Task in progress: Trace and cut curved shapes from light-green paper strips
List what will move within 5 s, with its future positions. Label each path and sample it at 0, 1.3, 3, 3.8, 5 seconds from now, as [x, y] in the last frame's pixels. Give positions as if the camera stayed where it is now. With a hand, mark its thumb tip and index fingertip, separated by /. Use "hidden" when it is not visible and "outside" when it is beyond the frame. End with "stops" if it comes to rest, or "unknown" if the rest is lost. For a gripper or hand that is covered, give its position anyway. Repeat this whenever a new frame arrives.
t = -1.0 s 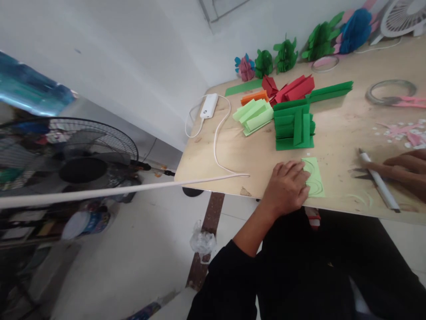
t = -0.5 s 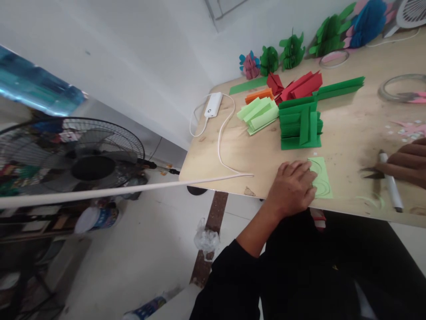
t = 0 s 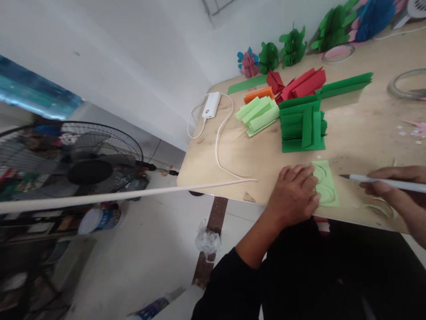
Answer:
white pen: [386, 183] [352, 193] [350, 194] [348, 193] [353, 193]
right hand: [373, 184]/[371, 183] [338, 194]/[328, 180] [341, 199]/[339, 191] [335, 194]/[332, 188] [338, 193]/[337, 188]

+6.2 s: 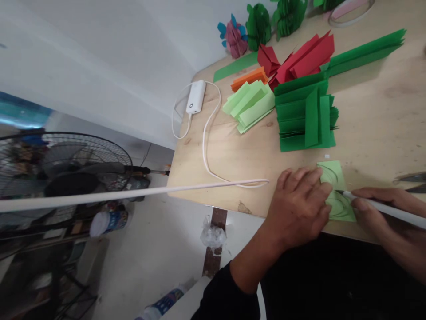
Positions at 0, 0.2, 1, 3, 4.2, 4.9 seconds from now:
white pen: [386, 210] [388, 209] [386, 210] [390, 207] [385, 203] [392, 202]
right hand: [361, 203]/[358, 198] [362, 201]/[358, 196] [360, 201]/[360, 198] [372, 209]/[373, 200] [357, 198]/[357, 190] [364, 199]/[362, 189]

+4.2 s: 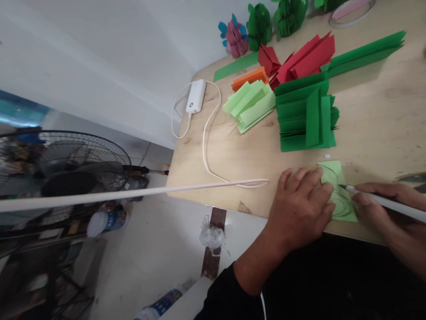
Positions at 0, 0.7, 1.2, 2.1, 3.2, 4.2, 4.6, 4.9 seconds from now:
white pen: [386, 203] [393, 202] [401, 207] [394, 228] [391, 230] [383, 226] [369, 220] [367, 221]
right hand: [358, 198]/[358, 190] [365, 199]/[362, 189] [372, 200]/[359, 183] [358, 204]/[347, 183] [365, 215]/[354, 191] [359, 212]/[347, 187] [355, 210]/[340, 186] [355, 209]/[338, 184]

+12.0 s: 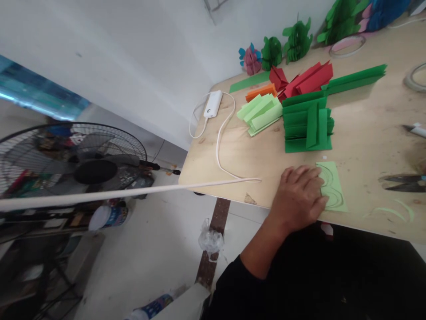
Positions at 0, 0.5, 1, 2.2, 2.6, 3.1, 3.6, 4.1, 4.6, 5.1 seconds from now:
blue-handled thread snips: [409, 183] [389, 182] [371, 181] [347, 178] stops
left hand: [327, 198]/[324, 185] [327, 199]/[323, 184] [327, 198]/[324, 184] [327, 199]/[324, 184] [327, 198]/[323, 184] [325, 194]/[323, 182] [314, 189]/[317, 186] [314, 190]/[314, 189] stops

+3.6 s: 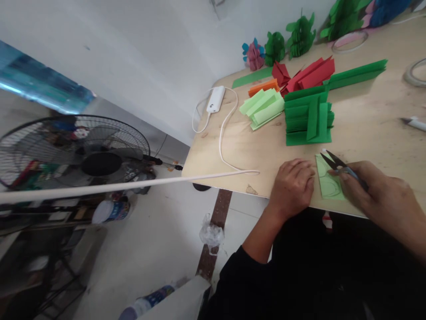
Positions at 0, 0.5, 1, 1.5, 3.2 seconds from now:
left hand: [313, 179]/[316, 177] [313, 180]/[313, 180] [313, 180]/[314, 179] [315, 182]/[315, 178] [324, 184]/[323, 177]

